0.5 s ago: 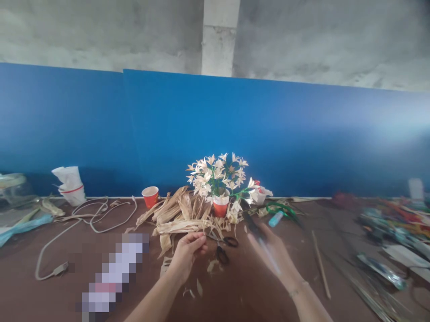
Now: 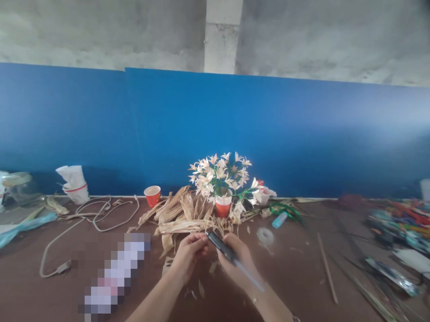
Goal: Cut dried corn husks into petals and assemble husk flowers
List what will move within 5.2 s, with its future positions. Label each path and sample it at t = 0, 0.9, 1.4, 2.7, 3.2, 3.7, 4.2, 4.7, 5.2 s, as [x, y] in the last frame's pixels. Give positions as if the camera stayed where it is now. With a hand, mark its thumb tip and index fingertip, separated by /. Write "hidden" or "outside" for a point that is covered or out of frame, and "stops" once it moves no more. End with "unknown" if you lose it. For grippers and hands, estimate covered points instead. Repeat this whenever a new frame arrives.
black hot glue gun: [222, 248] [223, 248] [223, 248] [222, 248] [227, 244] [266, 242] [270, 244] stops
small cut husk petal: [214, 267] [214, 267] [214, 267] [214, 267] [214, 267] [214, 267] [213, 256] [212, 246] [211, 237]
right hand: [223, 251]/[224, 254] [226, 254]/[228, 256] [226, 253]/[228, 256] [227, 254]/[229, 257] [229, 249]/[228, 247] [274, 251]/[270, 244] unknown

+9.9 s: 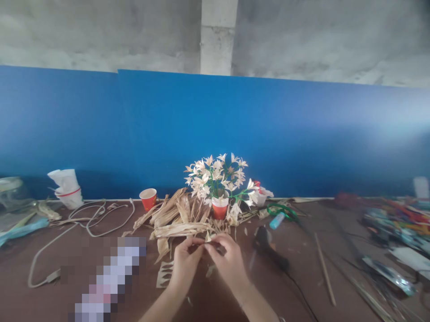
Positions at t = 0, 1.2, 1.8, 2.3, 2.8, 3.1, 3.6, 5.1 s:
black hot glue gun: [266, 246] [263, 241] [224, 243] [217, 252] [217, 252] [217, 252] [225, 242] [267, 248]
small husk flower on a thin stem: [208, 237] [202, 233] [201, 231] [202, 235] [202, 234] [202, 234] [201, 232] [197, 230]
right hand: [210, 245]/[209, 244] [276, 260]/[273, 251] [222, 247]/[222, 249] [220, 256]/[220, 259] [220, 256]/[218, 258] [221, 256]/[218, 258] [230, 250]/[229, 247] [211, 273]/[209, 272]

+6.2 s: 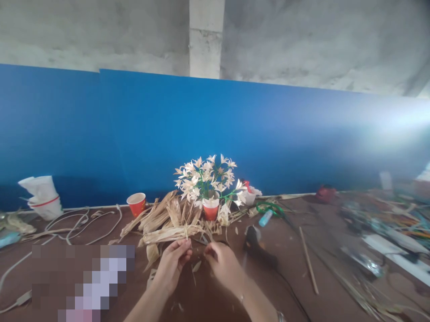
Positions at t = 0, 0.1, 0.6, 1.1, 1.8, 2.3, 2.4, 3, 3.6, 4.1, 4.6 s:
small husk flower on a thin stem: [186, 233] [186, 234] [187, 235] [198, 240] [201, 241] [201, 240] [202, 241] [203, 241] stops
small cut husk petal: [197, 267] [197, 267] [199, 255] [200, 244] [202, 242] [202, 242] [202, 243] [204, 244] hidden hidden hidden
left hand: [192, 243]/[188, 245] [192, 243]/[188, 245] [192, 243]/[188, 246] [202, 250]/[198, 250] [203, 252]/[202, 252] [203, 249]/[203, 250] [202, 249]/[202, 249] [201, 248]/[199, 250] [199, 249]/[198, 251] [199, 253]/[203, 252] [197, 254]/[201, 256]
right hand: [210, 255]/[204, 254] [208, 257]/[202, 257] [204, 266]/[198, 266] [204, 244]/[204, 247] [208, 246]/[206, 248] [208, 247]/[205, 249] [207, 247]/[205, 249] [210, 246]/[209, 236] [211, 243]/[209, 238] [209, 249]/[205, 251] [208, 251]/[203, 253]

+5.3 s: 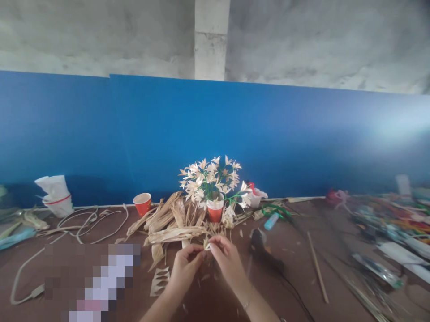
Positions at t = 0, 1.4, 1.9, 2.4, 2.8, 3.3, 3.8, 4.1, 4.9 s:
small husk flower on a thin stem: [207, 245] [206, 246] [208, 251] [209, 263] [213, 270] [206, 256] [205, 248] [205, 248] [208, 251]
left hand: [209, 252]/[208, 254] [205, 253]/[206, 256] [206, 254]/[207, 256] [203, 263]/[208, 266] [205, 272]/[209, 278] [205, 258]/[207, 262] [207, 252]/[203, 254] [207, 253]/[202, 255] [205, 259]/[206, 265]
right hand: [211, 244]/[208, 245] [213, 253]/[209, 247] [213, 249]/[213, 255] [212, 258]/[208, 258] [210, 258]/[207, 258] [213, 261]/[212, 264] [214, 248]/[215, 254] [211, 246]/[211, 259] [211, 247]/[212, 257]

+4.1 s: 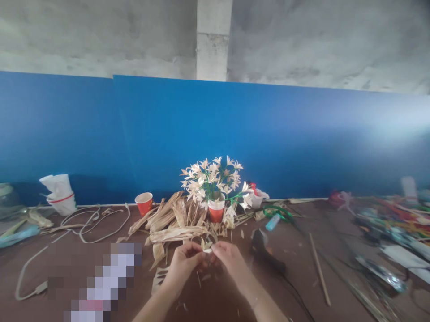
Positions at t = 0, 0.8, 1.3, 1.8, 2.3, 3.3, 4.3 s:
black hot glue gun: [263, 250] [263, 250] [263, 250] [263, 250] [263, 250] [263, 250] [254, 234]
small husk flower on a thin stem: [206, 248] [209, 251] [207, 246] [206, 246] [205, 246] [209, 248] [198, 233]
left hand: [208, 253]/[203, 255] [206, 259]/[206, 265] [202, 255]/[204, 257] [201, 254]/[203, 259] [202, 253]/[204, 259] [212, 259]/[205, 258] [200, 244]/[197, 248]
right hand: [212, 246]/[211, 259] [212, 247]/[213, 257] [215, 246]/[216, 248] [212, 254]/[210, 258] [209, 257]/[205, 261] [215, 245]/[215, 253] [255, 244]/[253, 238]

